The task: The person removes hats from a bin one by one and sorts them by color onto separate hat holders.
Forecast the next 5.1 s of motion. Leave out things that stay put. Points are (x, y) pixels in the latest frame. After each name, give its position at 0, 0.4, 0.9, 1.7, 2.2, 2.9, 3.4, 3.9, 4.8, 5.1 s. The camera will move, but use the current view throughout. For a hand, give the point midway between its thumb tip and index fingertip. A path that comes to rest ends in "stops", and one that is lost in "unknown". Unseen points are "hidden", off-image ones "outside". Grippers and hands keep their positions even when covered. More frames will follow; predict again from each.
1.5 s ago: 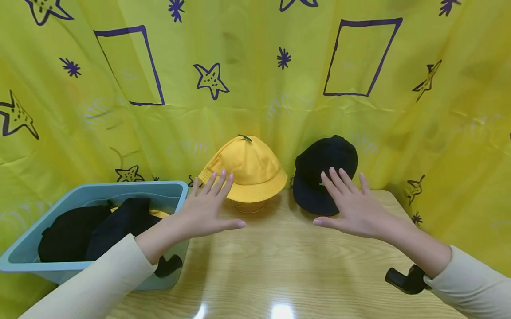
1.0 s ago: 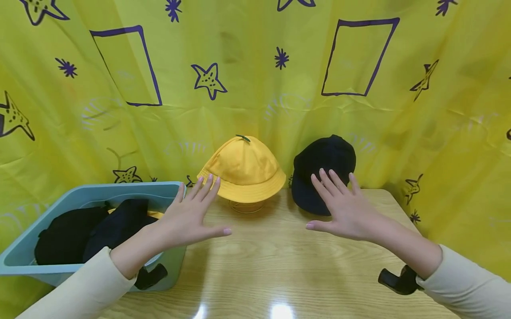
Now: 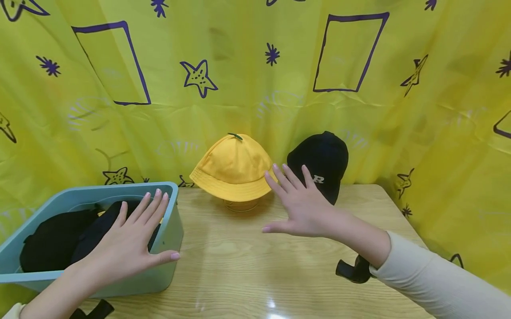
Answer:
light blue plastic bin: (90, 239) (90, 239) (90, 239) (90, 239) (90, 239) (90, 239) (93, 239) (95, 238) (104, 237) (105, 237)
navy cap with white block R: (102, 228) (102, 228) (102, 228) (102, 228) (102, 228) (102, 228) (125, 238) (124, 235) (135, 232) (138, 231)
black cap with gothic R: (53, 240) (53, 240) (53, 240) (53, 240) (53, 240) (53, 240) (57, 241) (61, 239) (72, 237) (73, 237)
left hand: (177, 225) (165, 237) (140, 244) (102, 250) (73, 249) (36, 253) unknown

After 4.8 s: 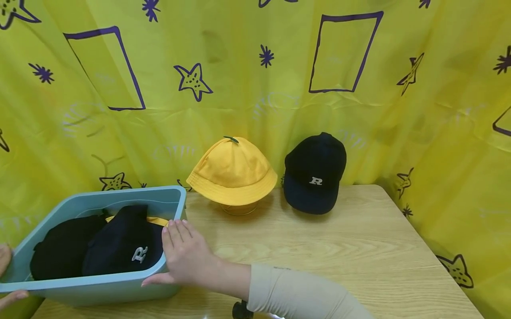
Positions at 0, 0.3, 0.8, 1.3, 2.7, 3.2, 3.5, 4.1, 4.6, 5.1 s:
light blue plastic bin: (97, 245) (99, 245) (106, 245) (110, 246) (135, 246) (145, 246) (155, 247) (171, 245) (189, 243) (210, 242)
navy cap with white block R: (122, 243) (124, 242) (131, 244) (135, 244) (158, 245) (169, 246) (177, 246) (194, 244) (210, 244) (225, 244)
black cap with gothic R: (61, 247) (62, 248) (70, 249) (74, 249) (97, 248) (108, 248) (116, 247) (134, 244) (150, 243) (166, 242)
left hand: (19, 270) (22, 269) (28, 270) (41, 269) (78, 274) (90, 277) (99, 278) (116, 278) (131, 275) (154, 268)
right hand: (157, 257) (159, 258) (166, 259) (170, 263) (192, 269) (205, 269) (215, 268) (234, 266) (250, 266) (272, 266)

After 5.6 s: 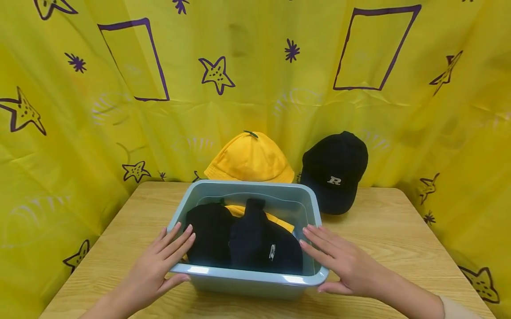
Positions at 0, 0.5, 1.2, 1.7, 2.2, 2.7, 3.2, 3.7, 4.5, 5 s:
light blue plastic bin: (248, 237) (267, 238) (288, 236) (300, 236) (305, 236) stops
navy cap with white block R: (262, 240) (278, 242) (298, 240) (309, 239) (315, 239) (315, 239) (315, 239) (315, 240) (310, 239) (312, 227)
black cap with gothic R: (209, 234) (228, 232) (246, 228) (260, 227) (276, 231) stops
left hand: (197, 257) (218, 258) (245, 260) (258, 259) (266, 262) (286, 232) (302, 210) (305, 227) (299, 218) (307, 194)
right hand: (311, 267) (333, 270) (342, 264) (356, 263) (363, 262) stops

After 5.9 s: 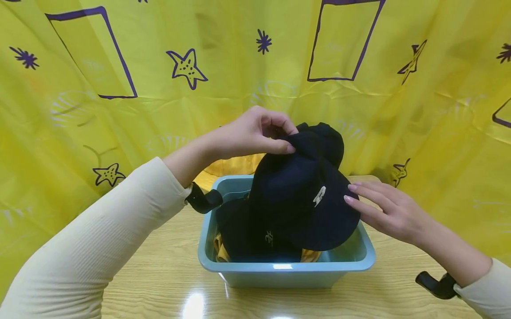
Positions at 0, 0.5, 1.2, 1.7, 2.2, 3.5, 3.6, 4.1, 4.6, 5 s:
navy cap with white block R: (301, 192) (307, 201) (321, 162) (324, 128) (331, 103) (323, 122) (322, 128) (321, 146) stops
left hand: (299, 150) (289, 146) (281, 128) (323, 155) (318, 131) (309, 146) (310, 153) (309, 173) (307, 178) (301, 183)

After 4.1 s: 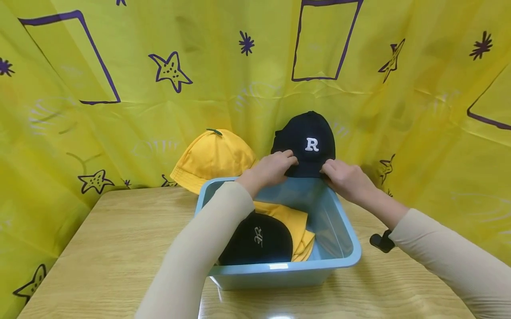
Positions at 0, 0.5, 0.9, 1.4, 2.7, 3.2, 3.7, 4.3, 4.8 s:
black cap with gothic R: (257, 238) (257, 238) (257, 238) (257, 238) (249, 236) (250, 234) (249, 227) (242, 207) (256, 202)
left hand: (297, 172) (294, 177) (288, 183) (269, 179) (235, 228) (239, 219) (237, 202) (237, 177) (245, 170)
right hand: (328, 174) (322, 185) (321, 194) (316, 217) (317, 248) (316, 246) (317, 246) (313, 214) (315, 203)

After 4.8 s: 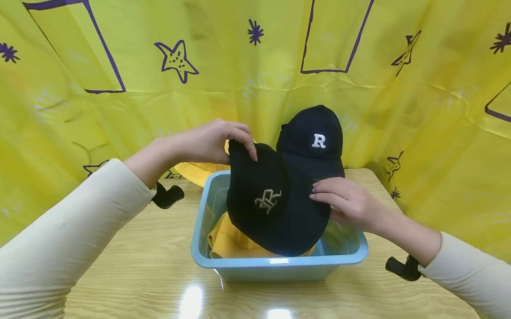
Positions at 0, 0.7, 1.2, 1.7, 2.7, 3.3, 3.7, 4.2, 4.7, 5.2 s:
black cap with gothic R: (276, 199) (286, 201) (290, 177) (304, 137) (325, 64) (323, 81) (316, 97) (312, 117) (312, 134) (311, 136)
left hand: (253, 164) (244, 163) (260, 165) (273, 173) (293, 98) (297, 105) (294, 120) (299, 143) (301, 163) (302, 168)
right hand: (323, 200) (341, 192) (342, 181) (347, 153) (365, 90) (355, 103) (344, 120) (344, 139) (344, 161) (343, 168)

